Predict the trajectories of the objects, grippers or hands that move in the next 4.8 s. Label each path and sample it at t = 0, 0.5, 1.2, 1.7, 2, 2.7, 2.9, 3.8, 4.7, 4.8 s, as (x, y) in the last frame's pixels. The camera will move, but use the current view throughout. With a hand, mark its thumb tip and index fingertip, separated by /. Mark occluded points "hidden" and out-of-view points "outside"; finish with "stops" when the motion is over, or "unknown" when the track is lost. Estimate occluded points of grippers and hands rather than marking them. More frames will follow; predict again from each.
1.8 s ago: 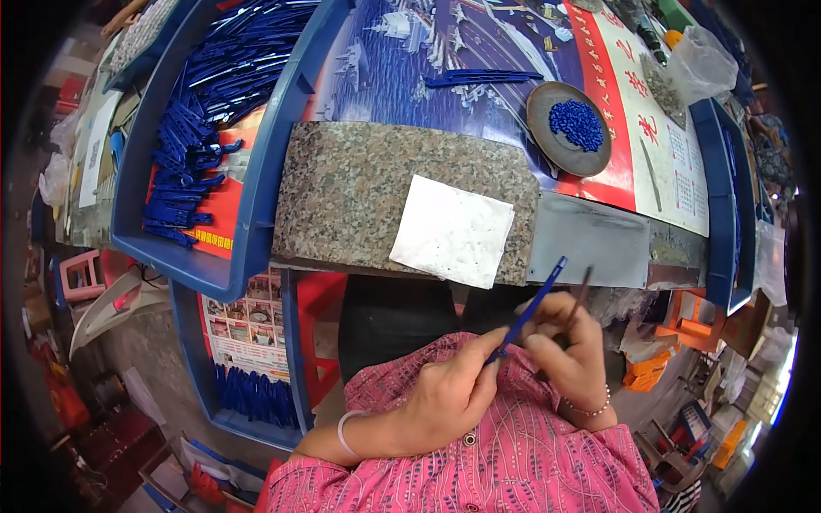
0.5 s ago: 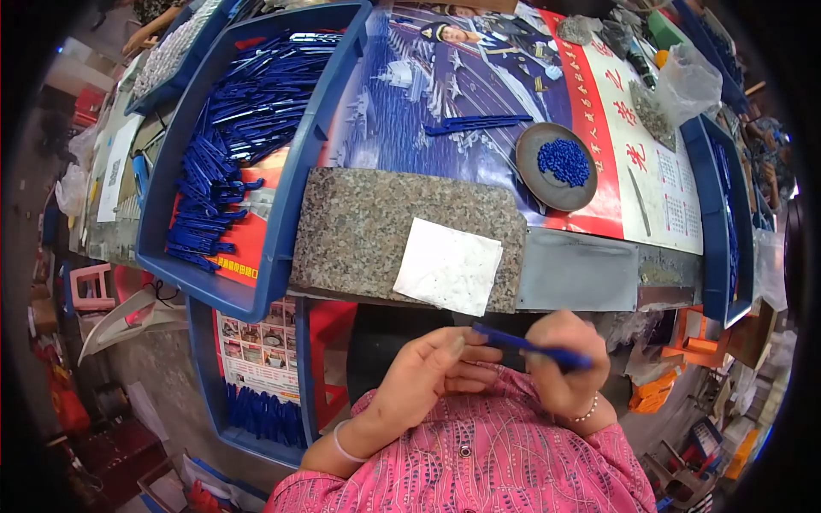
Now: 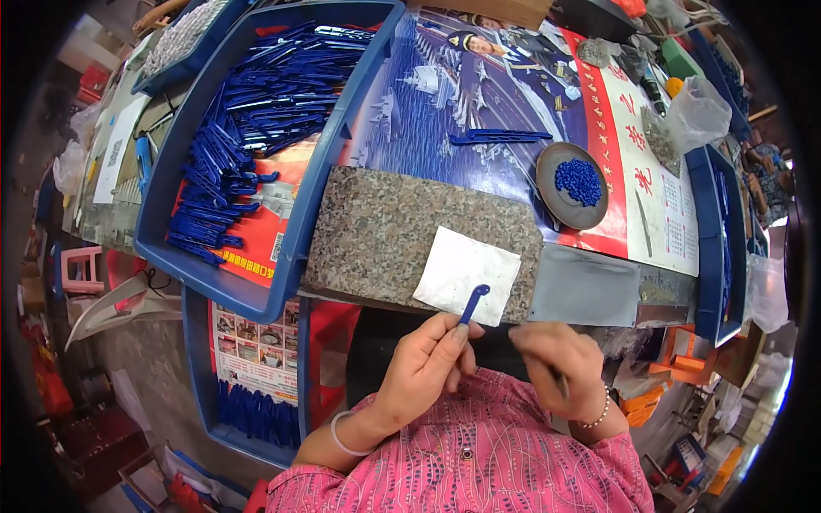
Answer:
blue plastic razor handle: (464, 321) (468, 321) (473, 327) (465, 344) (471, 354) (485, 371) (484, 364) (466, 321) stops
thin metal hand tool: (559, 381) (498, 336) (481, 372) (557, 315) (528, 330) (530, 344) (525, 340) (467, 368) (580, 348) (562, 342)
left hand: (461, 333)/(479, 335) (467, 332)/(480, 336) (473, 343)/(474, 348) (458, 339)/(475, 361) (460, 353)/(470, 376) (477, 376)/(486, 400) (481, 372)/(488, 392) (464, 335)/(469, 348) (461, 330)/(474, 332) (464, 332)/(472, 333)
right hand: (528, 353)/(518, 342) (510, 329)/(492, 298) (512, 342)/(489, 297) (514, 334)/(507, 314) (488, 353)/(478, 337) (494, 373)/(485, 365) (494, 368)/(484, 358) (500, 358)/(478, 309) (569, 332)/(532, 317) (546, 330)/(520, 311)

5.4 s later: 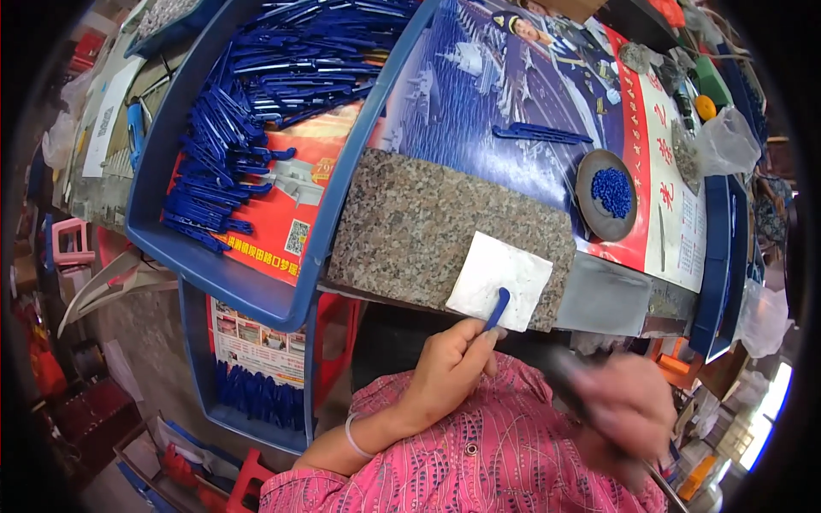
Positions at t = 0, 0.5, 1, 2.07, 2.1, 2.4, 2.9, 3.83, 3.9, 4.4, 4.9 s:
blue plastic razor handle: (490, 323) (492, 323) (506, 369) (496, 396) (496, 396) (493, 396) (493, 392) (501, 383) (503, 382) (502, 378) (499, 372)
thin metal hand tool: (616, 433) (568, 352) (573, 339) (552, 345) (551, 345) (547, 344) (544, 341) (553, 344) (552, 342) (555, 340) (563, 356)
left hand: (492, 334)/(499, 343) (489, 330)/(493, 344) (499, 376)/(507, 355) (501, 372)/(512, 385) (501, 372)/(511, 385) (498, 374)/(510, 384) (496, 373)/(509, 381) (500, 390)/(497, 380) (500, 390)/(497, 380) (501, 384)/(501, 372) (496, 380)/(496, 367)
right hand: (520, 338)/(510, 316) (523, 333)/(516, 315) (541, 350)/(527, 336) (527, 357)/(514, 361) (526, 357)/(513, 361) (522, 357)/(509, 361) (521, 352)/(509, 356) (526, 360)/(516, 357) (526, 360)/(518, 356) (538, 360)/(527, 355) (554, 351)/(553, 350)

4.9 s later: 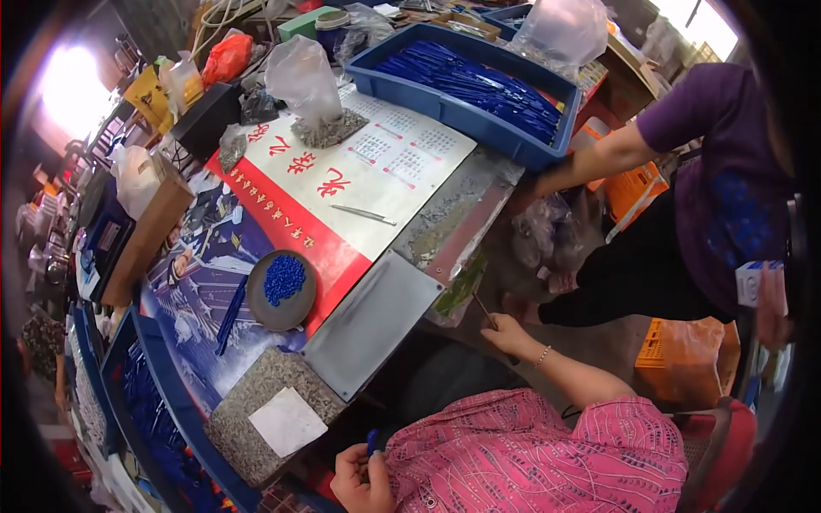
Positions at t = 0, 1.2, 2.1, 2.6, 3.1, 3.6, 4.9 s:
blue plastic razor handle: (371, 450) (366, 483) (360, 466) (340, 434) (337, 419) (346, 469) (367, 444)
thin metal hand tool: (493, 323) (363, 435) (361, 417) (350, 371) (352, 356) (332, 396) (360, 378)
left hand: (373, 456)/(366, 450) (371, 483)/(358, 478) (369, 471)/(352, 468) (350, 432)/(335, 434) (349, 417)/(331, 409) (335, 452)/(349, 441) (358, 427)/(370, 425)
right hand: (480, 332)/(481, 330) (361, 460)/(354, 452) (352, 442)/(353, 443) (336, 399)/(328, 401) (336, 386)/(328, 386) (325, 429)/(331, 428) (346, 404)/(352, 412)

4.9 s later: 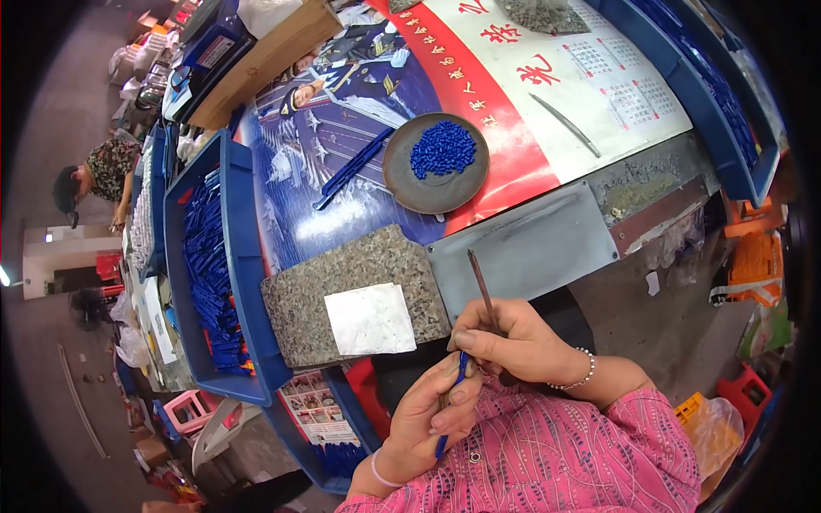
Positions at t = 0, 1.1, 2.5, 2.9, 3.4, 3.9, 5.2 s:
blue plastic razor handle: (454, 391) (462, 406) (347, 413) (317, 470) hidden hidden hidden
thin metal hand tool: (490, 312) (503, 316) (387, 388) (392, 403) (398, 414) (414, 420) (538, 289)
blue plastic razor handle: (354, 169) (354, 169) (354, 169) (354, 169) (354, 169) (354, 169) (372, 160)
left hand: (452, 363)/(469, 369) (472, 390)/(474, 377) (352, 421)/(336, 416) (314, 465)/(315, 467) (329, 470)/(326, 471) outside (352, 180)/(337, 173)
right hand: (460, 336)/(458, 345) (471, 341)/(468, 349) (381, 411)/(380, 402) (392, 425)/(397, 420) (399, 432)/(401, 424) (414, 434)/(411, 423) (498, 305)/(491, 301)

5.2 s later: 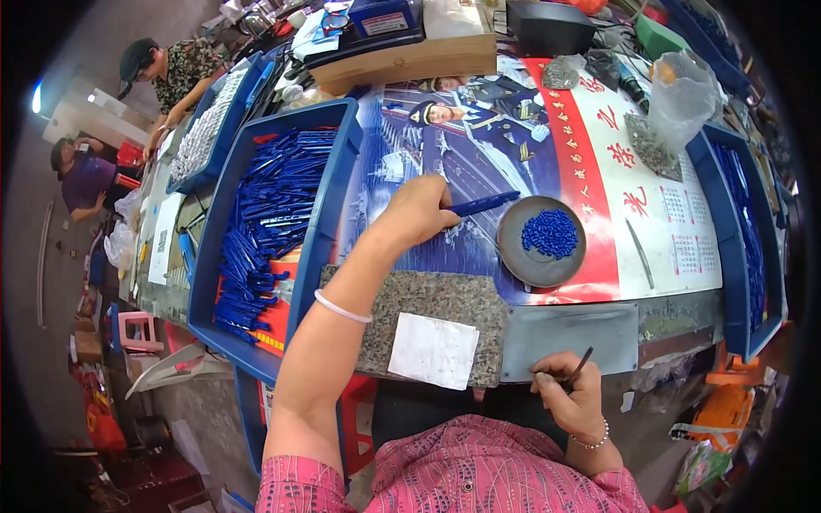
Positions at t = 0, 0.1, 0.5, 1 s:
thin metal hand tool: (577, 372) (573, 372) (581, 370) (550, 366)
blue plastic razor handle: (477, 206) (478, 207) (481, 313) (493, 396)
left hand: (453, 216)/(442, 202) (451, 216)/(440, 202) (448, 349)/(432, 339) (470, 427)/(468, 420)
right hand: (542, 375)/(538, 369) (541, 375)/(535, 370) (536, 381)/(536, 362) (509, 385)/(506, 373)

